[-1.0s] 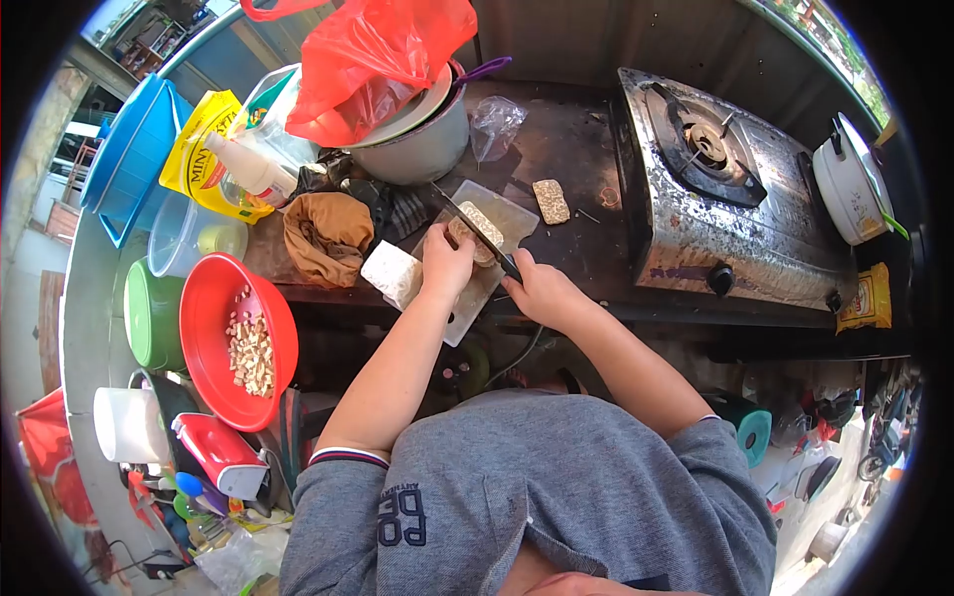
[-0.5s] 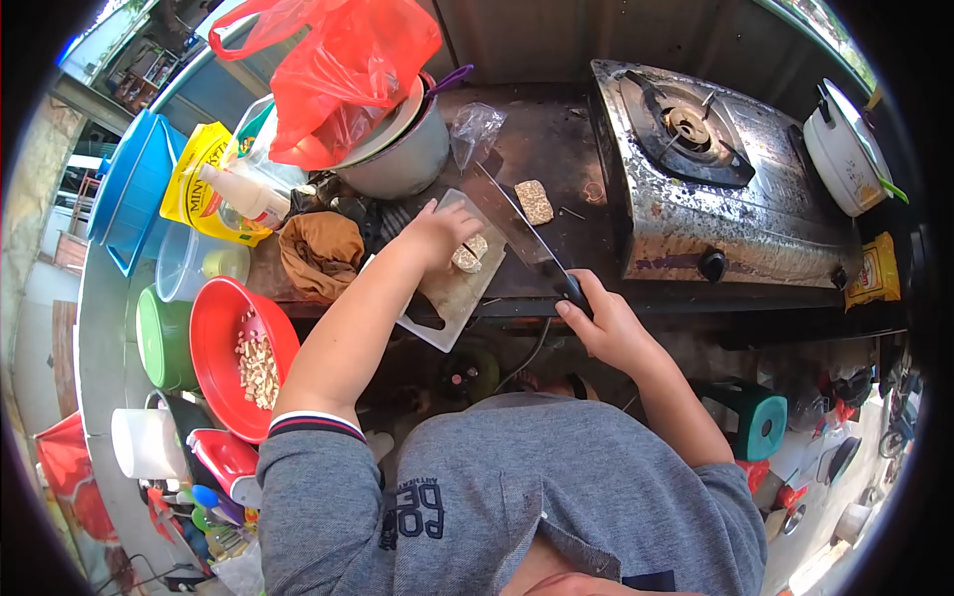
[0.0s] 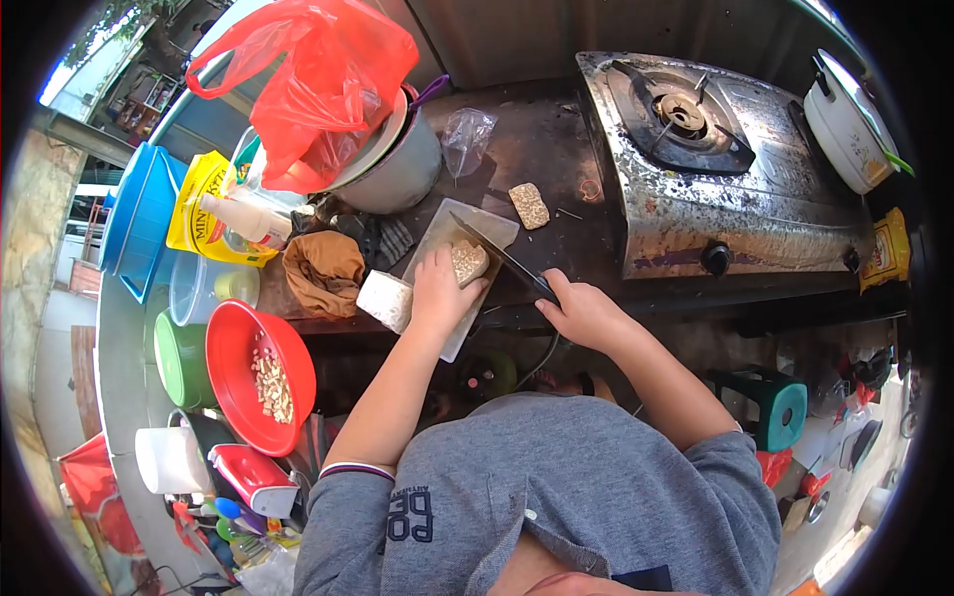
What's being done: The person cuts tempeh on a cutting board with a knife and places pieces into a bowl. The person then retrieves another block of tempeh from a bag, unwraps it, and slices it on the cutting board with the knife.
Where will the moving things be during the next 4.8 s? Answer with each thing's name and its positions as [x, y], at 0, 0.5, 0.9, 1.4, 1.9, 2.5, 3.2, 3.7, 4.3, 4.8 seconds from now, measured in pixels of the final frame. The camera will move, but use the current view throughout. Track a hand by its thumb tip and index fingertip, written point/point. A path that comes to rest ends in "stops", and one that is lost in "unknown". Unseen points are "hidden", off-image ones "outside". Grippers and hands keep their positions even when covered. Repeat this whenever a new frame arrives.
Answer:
black-handled kitchen knife: [507, 259] [490, 255] [492, 256] [486, 262] [496, 260] [481, 266] [476, 265] [484, 269] [467, 275] [465, 270]
stack of tempeh strips: [467, 264] [459, 260] [458, 262] [457, 268] [455, 270] [450, 271] [445, 277] stops
left hand: [482, 285]/[451, 246] [477, 277]/[439, 240] [471, 281]/[441, 247] [471, 273]/[452, 251] [472, 274]/[451, 252] [464, 275]/[450, 259] [458, 279]/[445, 262] [461, 280]/[447, 264] [455, 285]/[445, 268] [453, 290]/[441, 275]
right hand: [540, 303]/[553, 287] [525, 295]/[535, 276] [526, 299]/[540, 284] [531, 307]/[547, 292] [535, 294]/[548, 280] [530, 308]/[545, 294] [523, 304]/[537, 288] [520, 301]/[532, 284] [513, 315]/[527, 299] [510, 310]/[526, 294]

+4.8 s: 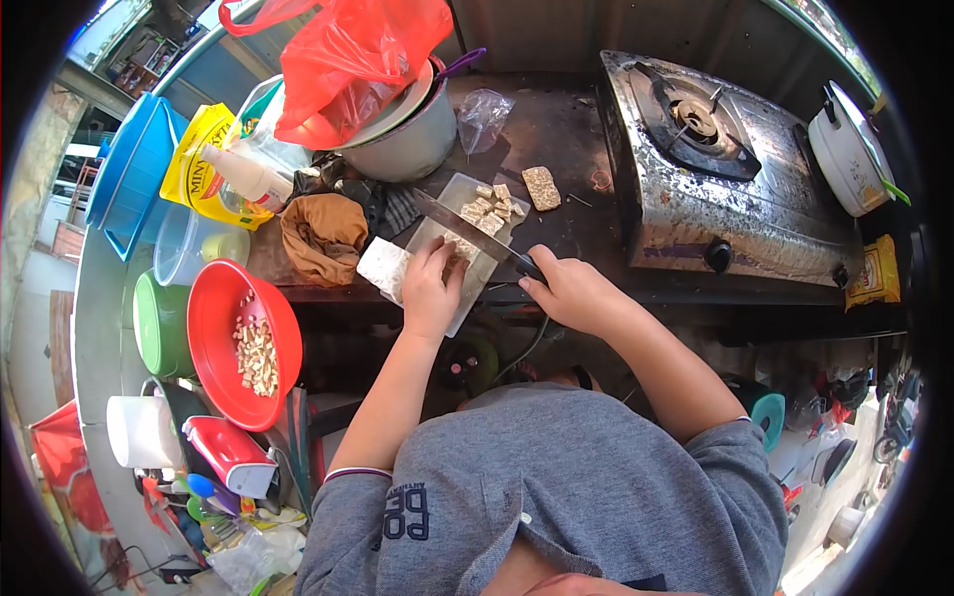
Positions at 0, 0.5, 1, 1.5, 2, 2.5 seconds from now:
black-handled kitchen knife: [481, 240] [473, 251] [470, 248] [467, 254] [471, 249] [461, 259]
left hand: [463, 261]/[452, 245] [461, 261]/[453, 248] [458, 267]/[448, 252] [456, 266]/[449, 254] [445, 270]/[438, 253] [448, 270]/[446, 259]
right hand: [525, 283]/[541, 269] [516, 289]/[529, 278] [514, 289]/[529, 271] [508, 290]/[523, 277] [513, 288]/[533, 276] [505, 303]/[521, 292]

